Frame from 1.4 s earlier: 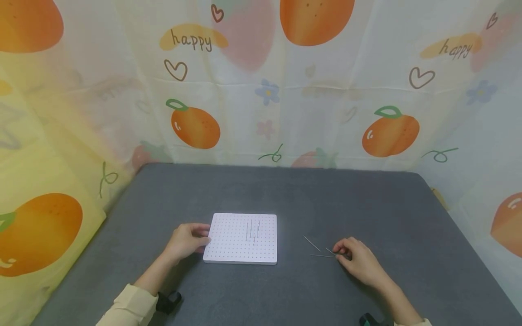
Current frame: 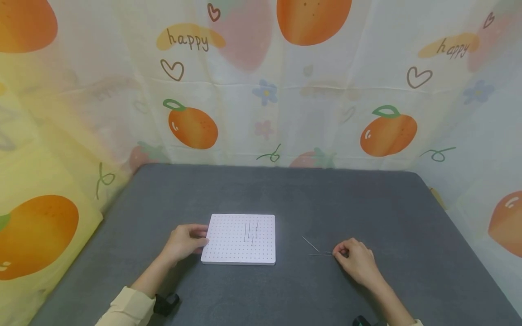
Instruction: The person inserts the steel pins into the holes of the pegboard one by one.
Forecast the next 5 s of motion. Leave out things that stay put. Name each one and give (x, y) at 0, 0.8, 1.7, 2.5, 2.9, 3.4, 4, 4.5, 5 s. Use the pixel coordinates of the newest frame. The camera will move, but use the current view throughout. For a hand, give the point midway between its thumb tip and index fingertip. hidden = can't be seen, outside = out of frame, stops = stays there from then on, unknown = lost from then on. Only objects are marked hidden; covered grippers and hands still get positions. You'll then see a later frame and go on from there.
thin steel pin: hidden hidden hidden (275, 229) (267, 229) (262, 229) stops
right hand: (329, 253) (324, 233) (296, 225) (271, 230) (264, 229) (260, 227) stops

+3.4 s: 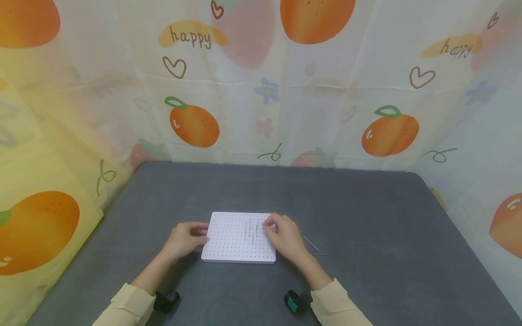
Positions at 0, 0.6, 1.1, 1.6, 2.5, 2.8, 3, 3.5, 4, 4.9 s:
right hand: (260, 226) (258, 227) (258, 228) (258, 229) (279, 230) (291, 230) (299, 229) (307, 233) (304, 239) (302, 242)

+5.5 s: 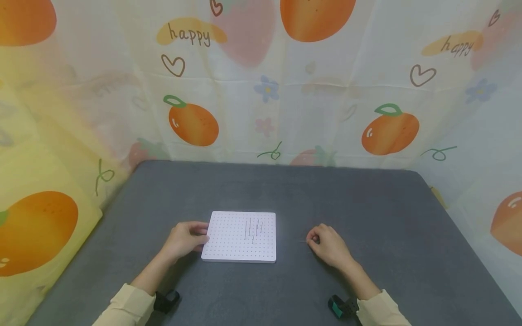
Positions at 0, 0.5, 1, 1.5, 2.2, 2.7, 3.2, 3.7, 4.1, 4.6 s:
thin steel pin: hidden hidden hidden (308, 231) (295, 229) (282, 228) (270, 230) (264, 232) stops
right hand: (303, 241) (304, 239) (306, 234) (304, 231) (291, 228) (278, 227) (267, 228) (261, 231) stops

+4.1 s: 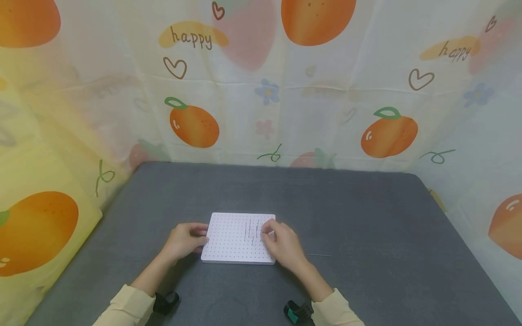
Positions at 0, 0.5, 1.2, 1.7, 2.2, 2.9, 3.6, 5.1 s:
right hand: (259, 234) (259, 235) (262, 237) (276, 236) (293, 237) (308, 243) (312, 251) (315, 248)

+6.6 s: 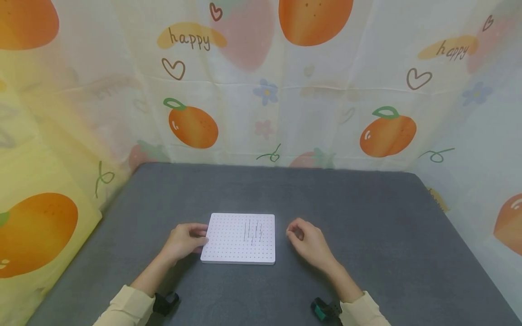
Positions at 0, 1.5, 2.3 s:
thin steel pin: (287, 235) (265, 233) (264, 234)
right hand: (284, 232) (261, 230) (260, 233)

